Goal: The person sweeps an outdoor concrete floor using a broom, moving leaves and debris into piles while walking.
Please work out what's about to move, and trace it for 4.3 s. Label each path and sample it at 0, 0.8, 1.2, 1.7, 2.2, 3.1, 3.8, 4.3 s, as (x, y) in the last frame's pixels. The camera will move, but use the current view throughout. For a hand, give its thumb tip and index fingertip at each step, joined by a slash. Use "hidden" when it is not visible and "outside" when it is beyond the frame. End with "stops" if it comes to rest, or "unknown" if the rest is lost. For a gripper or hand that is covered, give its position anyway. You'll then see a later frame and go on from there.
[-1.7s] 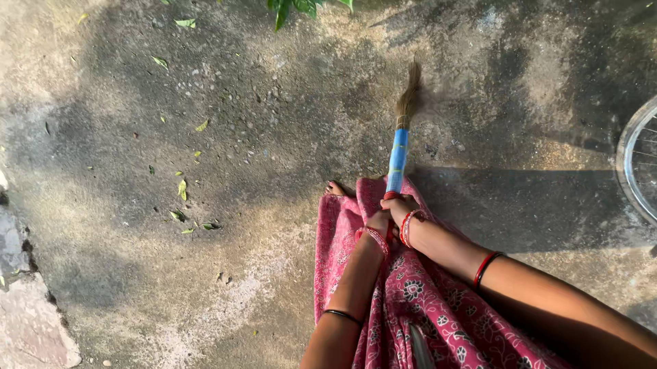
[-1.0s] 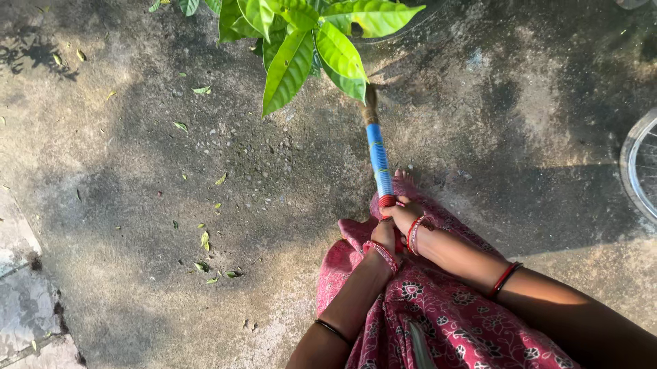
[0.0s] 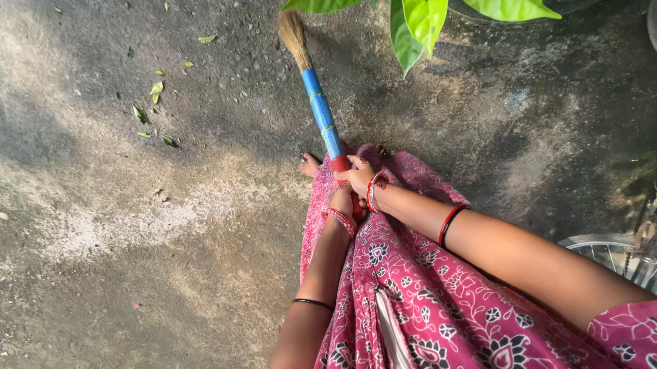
grass broom with blue handle: (318, 100) (230, 143) (300, 130) (259, 145) (317, 135) (338, 286) (294, 367) (263, 365)
left hand: (353, 177)/(358, 182) (311, 185)/(313, 183) (356, 153)/(362, 157) (371, 171)/(372, 169) (407, 155)/(406, 158) (411, 242)/(418, 248) (330, 312)/(332, 305) (292, 337)/(291, 330)
right hand: (336, 171)/(344, 157) (289, 193)/(288, 181) (336, 162)/(339, 166) (337, 188)/(339, 182) (373, 173)/(376, 170) (393, 284)/(391, 275) (335, 352)/(331, 338) (295, 358)/(296, 350)

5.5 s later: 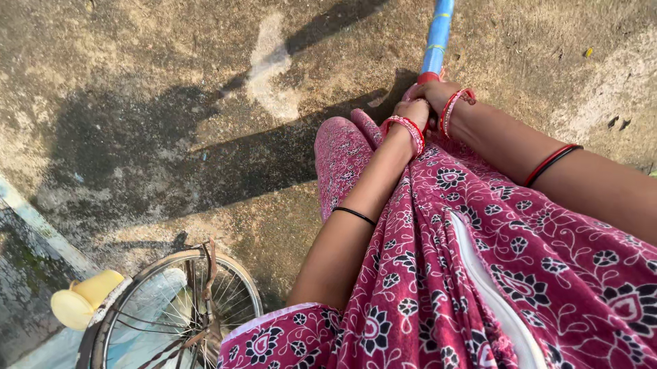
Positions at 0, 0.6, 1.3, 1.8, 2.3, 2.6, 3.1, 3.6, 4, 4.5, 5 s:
grass broom with blue handle: (439, 33) (397, 5) outside outside outside outside outside outside outside outside outside
left hand: (427, 102)/(434, 111) (447, 34)/(455, 36) outside outside outside outside outside outside outside outside outside
right hand: (414, 88)/(418, 96) (422, 34)/(421, 45) outside outside outside outside outside outside outside outside outside

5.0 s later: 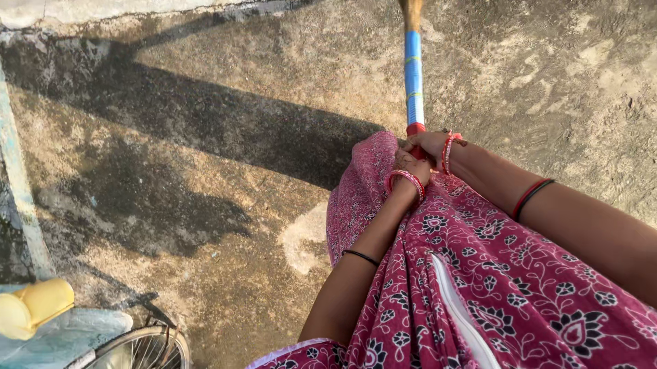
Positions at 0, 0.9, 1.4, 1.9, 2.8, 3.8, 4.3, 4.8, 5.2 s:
grass broom with blue handle: (413, 64) (463, 48) (385, 124) (428, 69) (431, 77) (436, 63) (360, 125) (441, 92) (375, 68)
left hand: (425, 160)/(411, 154) (436, 150)/(428, 148) (451, 162)/(449, 160) (442, 162)/(440, 164) (441, 162)/(443, 165) (449, 141)/(452, 143) (413, 155)/(413, 152) (434, 156)/(432, 157) (424, 128)/(420, 131)
right hand: (403, 147)/(405, 147) (420, 136)/(419, 141) (419, 164)/(421, 170) (415, 149)/(418, 155) (421, 151)/(425, 159) (430, 134)/(430, 139) (389, 159)/(392, 163) (413, 143)/(412, 147) (396, 130)/(400, 134)

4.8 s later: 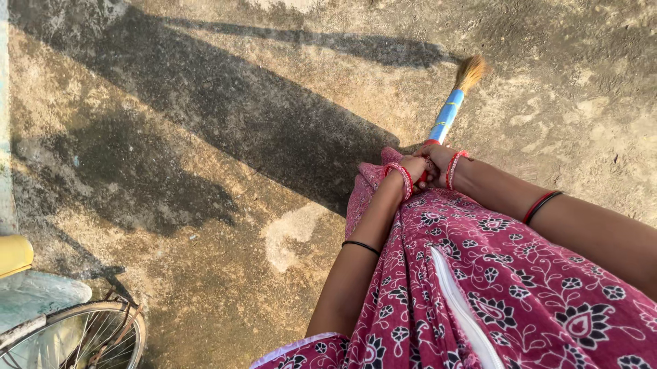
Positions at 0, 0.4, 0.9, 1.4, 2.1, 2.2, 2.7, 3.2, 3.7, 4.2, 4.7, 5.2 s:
grass broom with blue handle: (450, 110) (391, 75) (455, 59) (446, 23) (522, 33) (524, 16) (461, 25) outside outside outside outside outside
left hand: (433, 170)/(431, 171) (428, 141)/(424, 144) (464, 118)/(466, 123) (466, 102)/(461, 98) (477, 103)/(478, 111) (477, 103)/(475, 107) (494, 89)/(493, 95) (468, 44)/(468, 52) (478, 21)/(480, 25) outside/(517, 9) (556, 11)/(539, 25) (533, 16)/(512, 24)
right hand: (416, 154)/(413, 157) (402, 138)/(404, 142) (445, 106)/(445, 117) (443, 92)/(443, 100) (473, 82)/(470, 89) (467, 77)/(475, 75) (465, 77)/(466, 89) (451, 22)/(451, 32) (453, 10)/(453, 24) outside/(494, 5) (539, 1)/(531, 16) outside

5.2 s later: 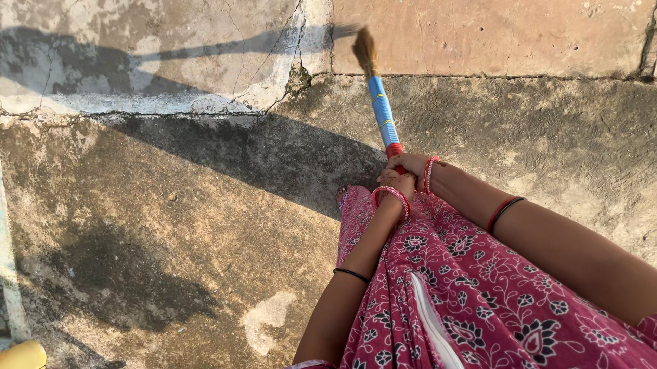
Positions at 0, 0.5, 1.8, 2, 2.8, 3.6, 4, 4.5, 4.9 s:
grass broom with blue handle: (381, 103) (431, 123) (383, 78) (367, 90) (328, 62) (365, 34) (436, 81) (449, 18) (443, 54)
left hand: (411, 177)/(400, 175) (419, 179)/(416, 179) (404, 144)/(399, 146) (407, 144)/(407, 148) (354, 124)/(357, 128) (367, 114)/(367, 111) (427, 139)/(430, 145) (423, 109)/(423, 108) (451, 112)/(452, 117)
right hand: (388, 167)/(390, 169) (407, 162)/(406, 166) (381, 137)/(381, 143) (381, 139)/(381, 144) (337, 112)/(337, 121) (350, 101)/(349, 109) (412, 116)/(408, 124) (411, 93)/(415, 102) (434, 100)/(431, 109)

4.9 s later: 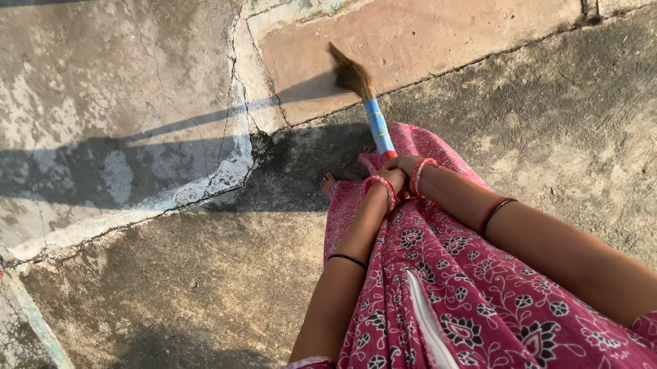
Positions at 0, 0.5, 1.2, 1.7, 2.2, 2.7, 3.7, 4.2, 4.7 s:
grass broom with blue handle: (377, 121) (382, 77) (461, 95) (345, 109) (389, 74) (311, 103) (357, 125) (447, 136) (385, 180)
left hand: (404, 173)/(408, 176) (399, 167)/(401, 171) (437, 161)/(439, 168) (398, 163)/(403, 170) (376, 147)/(379, 156) (358, 141)/(364, 148) (383, 175)/(387, 180) (412, 204)/(414, 212) (422, 230)/(425, 236)
right hand: (385, 165)/(386, 173) (377, 155)/(376, 156) (424, 147)/(427, 153) (376, 163)/(378, 169) (360, 136)/(365, 140) (337, 139)/(344, 149) (364, 165)/(367, 178) (402, 190)/(405, 194) (396, 222)/(400, 227)

